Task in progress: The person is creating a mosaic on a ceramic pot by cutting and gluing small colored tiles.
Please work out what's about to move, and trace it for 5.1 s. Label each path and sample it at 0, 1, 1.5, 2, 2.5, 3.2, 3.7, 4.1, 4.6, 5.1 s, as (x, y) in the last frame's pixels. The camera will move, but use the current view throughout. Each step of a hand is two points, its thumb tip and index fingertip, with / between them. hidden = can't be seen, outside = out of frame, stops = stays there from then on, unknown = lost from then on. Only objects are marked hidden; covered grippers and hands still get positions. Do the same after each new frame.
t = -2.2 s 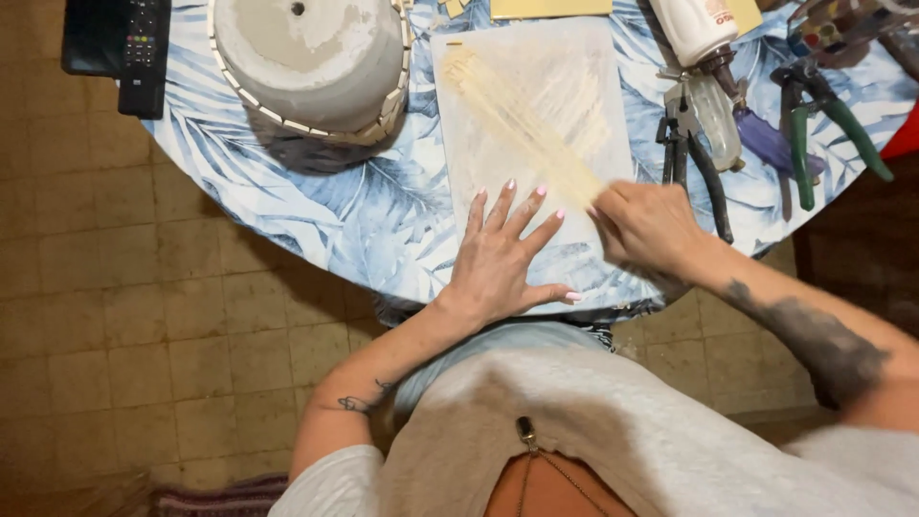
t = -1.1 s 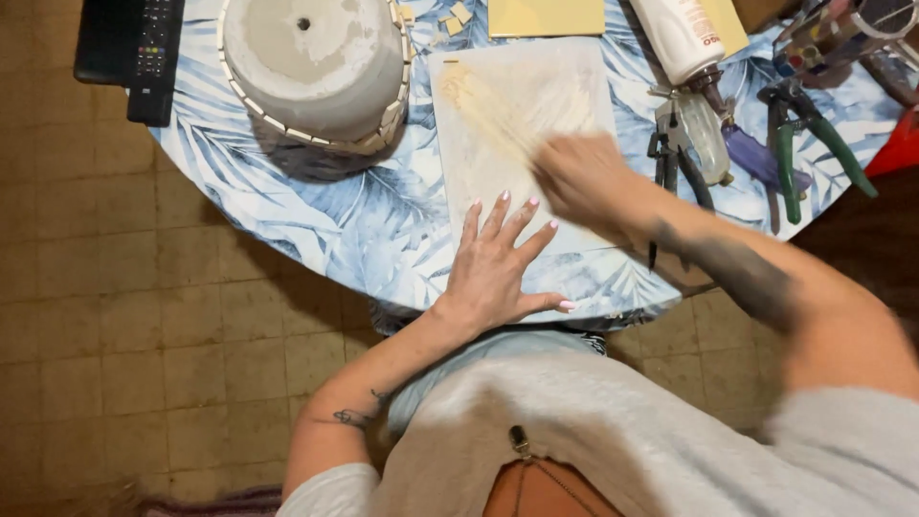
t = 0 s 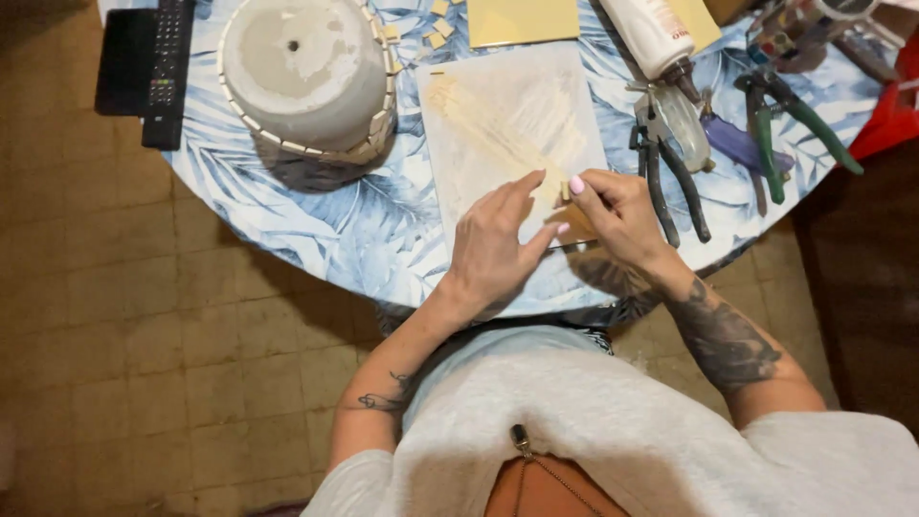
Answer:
small yellow tile: (564, 191) (546, 195) (541, 190) hidden hidden hidden hidden hidden hidden (548, 192)
left hand: (558, 228)/(543, 173) (547, 206)/(552, 168) (546, 216)/(537, 182) (524, 244)/(529, 217) (522, 246)/(527, 216) (520, 243)/(526, 217) (521, 244)/(527, 217) (516, 244)/(524, 217) (547, 245)/(541, 199) (539, 217)/(541, 176)
right hand: (564, 176)/(576, 213) (548, 187)/(560, 212) (540, 190)/(552, 215) (499, 166)/(516, 167) (564, 210)/(585, 219) (568, 212)/(580, 216) (505, 168)/(526, 169) (465, 114)/(486, 130) (586, 220)/(600, 230) (557, 182)/(562, 220)

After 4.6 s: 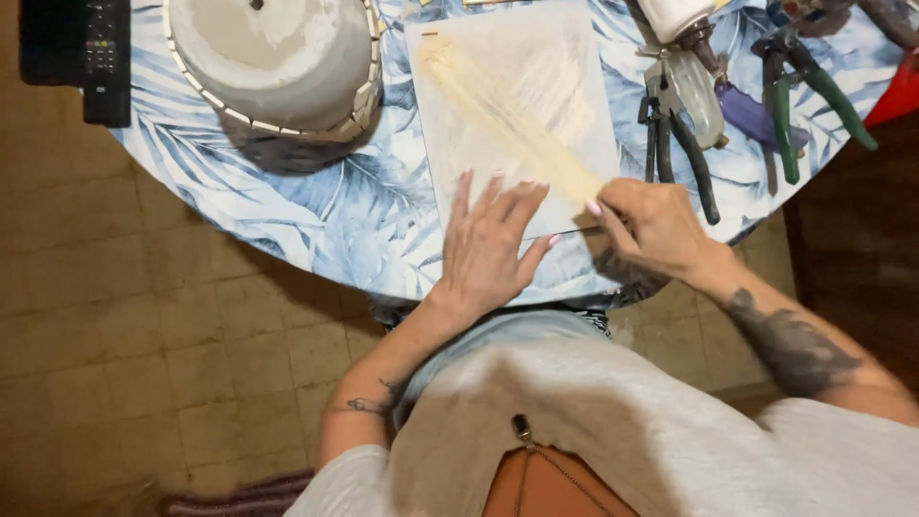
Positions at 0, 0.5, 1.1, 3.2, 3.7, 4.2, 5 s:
white glue bottle: (675, 13) (675, 13) (675, 13) (727, 77) (725, 78) (729, 92) (732, 84)
small yellow tile: hidden (558, 181) (555, 187) (529, 185) (532, 185) (535, 189) (533, 193)
left hand: (555, 238)/(549, 188) (548, 209)/(552, 164) (550, 210)/(551, 171) (526, 195)/(520, 181) (527, 198)/(525, 182) (526, 200)/(525, 186) (542, 202)/(526, 188)
right hand: (595, 208)/(609, 218) (569, 170)/(573, 212) (575, 193)/(554, 211) (657, 138)/(726, 57) (634, 140)/(764, 61) (681, 116)/(681, 151) (667, 146)/(800, 84)

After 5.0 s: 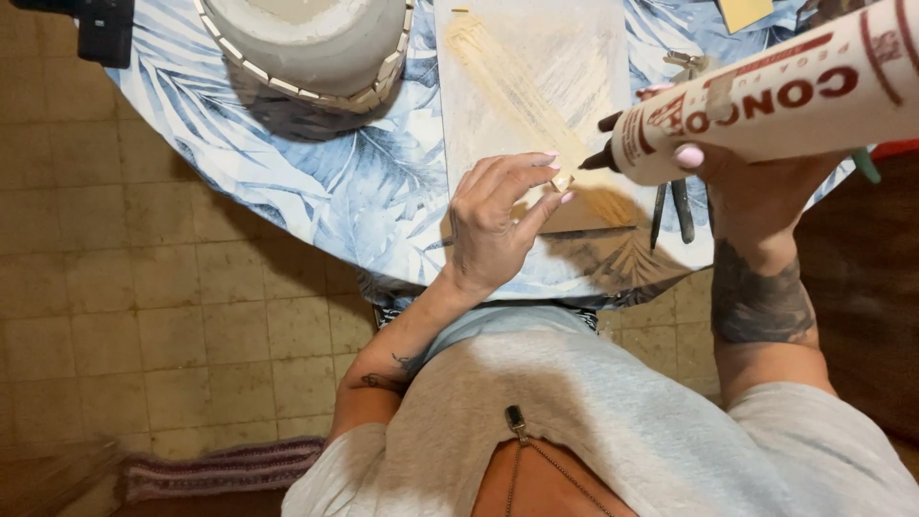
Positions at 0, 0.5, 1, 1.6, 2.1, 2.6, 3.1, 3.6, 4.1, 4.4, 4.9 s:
white glue bottle: (768, 93) (776, 87) outside outside stops
small yellow tile: (561, 181) (567, 185) (544, 169) (509, 132) (480, 151) (375, 134) (326, 117) (320, 109) stops
left hand: (569, 191)/(555, 175) (574, 196)/(563, 180) (537, 178)/(539, 171) (485, 150)/(512, 147) (477, 165)/(480, 175) (401, 172)/(403, 165) (307, 158)/(296, 148) (317, 130)/(298, 141) (314, 116)/(297, 133) stops
right hand: (693, 150)/(842, 100) (692, 112)/(835, 72) outside/(765, 21) (522, 155)/(516, 125) (479, 163)/(482, 161) (388, 139)/(391, 129) (337, 129)/(343, 112) (338, 110)/(339, 109) (312, 122)/(359, 109) (335, 96)/(365, 79) (322, 97)/(363, 79)

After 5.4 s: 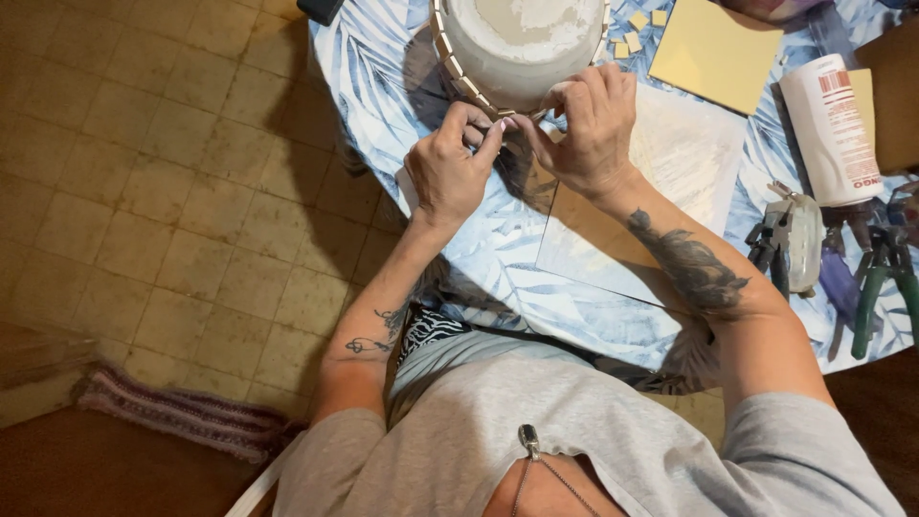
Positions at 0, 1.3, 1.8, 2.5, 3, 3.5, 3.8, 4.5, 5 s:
ceramic pot with mosaic: (518, 33) outside (664, 138) (638, 210) (651, 224) (662, 212) stops
small yellow tile: (505, 113) hidden (669, 155) (647, 214) (670, 229) (721, 191) stops
left hand: (498, 123)/(482, 129) (543, 106)/outside (577, 84)/(607, 81) (550, 176)/(563, 171) (578, 180)/(587, 170) (590, 168)/(611, 156) stops
right hand: (512, 106)/(557, 105) outside (802, 76)/(738, 82) (897, 134)/(876, 80) (738, 307)/(728, 205) (740, 293)/(714, 197) (741, 284)/(714, 194) (750, 278)/(713, 193) (749, 277)/(711, 193)

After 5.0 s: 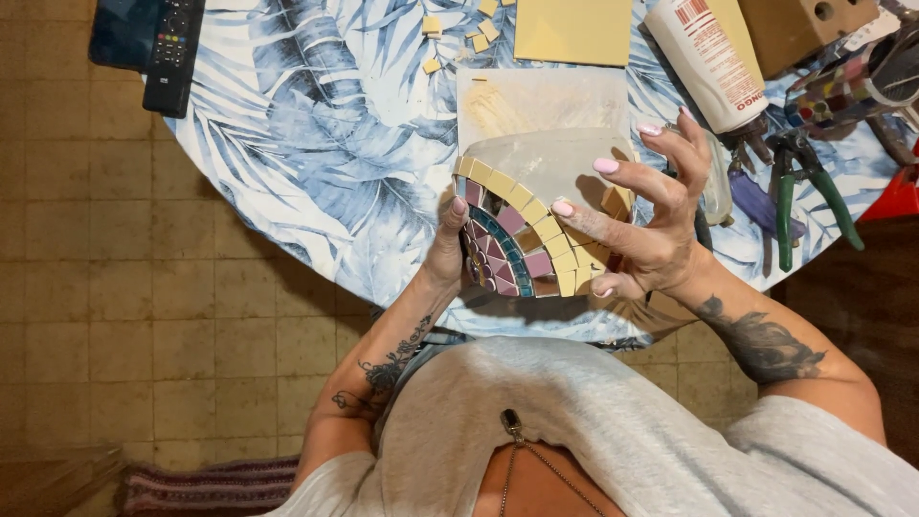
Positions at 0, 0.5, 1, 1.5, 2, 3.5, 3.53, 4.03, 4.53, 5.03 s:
ceramic pot with mosaic: (544, 214) (543, 214) (543, 213) (538, 211) (531, 208) (526, 211) (526, 211) (525, 210) (522, 198) (525, 201)
small yellow tile: (560, 210) (562, 209) (563, 208) (551, 207) (531, 206) (526, 210) (526, 209) (527, 210) (519, 197) (528, 198)
small yellow tile: outside outside outside outside outside outside outside outside outside (544, 174)
left hand: (463, 203)/(487, 169) (462, 203)/(489, 170) (461, 201)/(489, 170) (443, 197)/(482, 173) (434, 193)/(468, 185) (427, 185)/(461, 165) (427, 185)/(455, 163) (426, 185)/(460, 162) (436, 178)/(468, 154) (428, 163)/(460, 142)
right hand: (601, 296)/(558, 213) (603, 294)/(560, 211) (601, 290)/(560, 210) (610, 295)/(620, 174) (665, 242)/(651, 108) outside outside outside outside (542, 166)/(523, 152)

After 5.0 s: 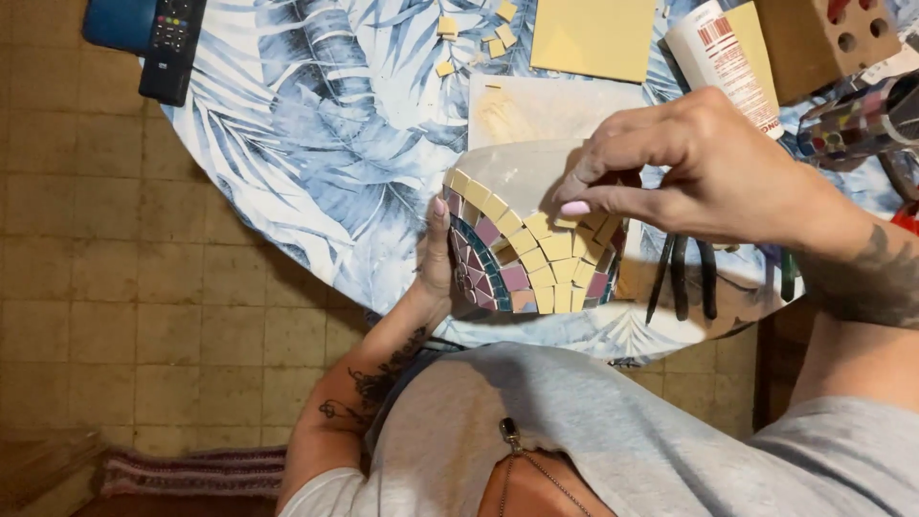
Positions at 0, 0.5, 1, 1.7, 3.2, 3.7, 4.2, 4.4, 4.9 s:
left hand: (439, 185)/(471, 162) (442, 200)/(474, 179) (440, 212)/(472, 200) (438, 211)/(471, 195) (440, 212)/(475, 195) (440, 213)/(475, 197) (442, 212)/(468, 194) stops
right hand: (569, 221)/(550, 203) (566, 220)/(542, 200) (603, 209)/(568, 189) (598, 209)/(556, 202) (638, 117)/(617, 98) (623, 179)/(585, 172) (638, 170)/(614, 147) (618, 200)/(599, 182) (573, 246)/(566, 200)

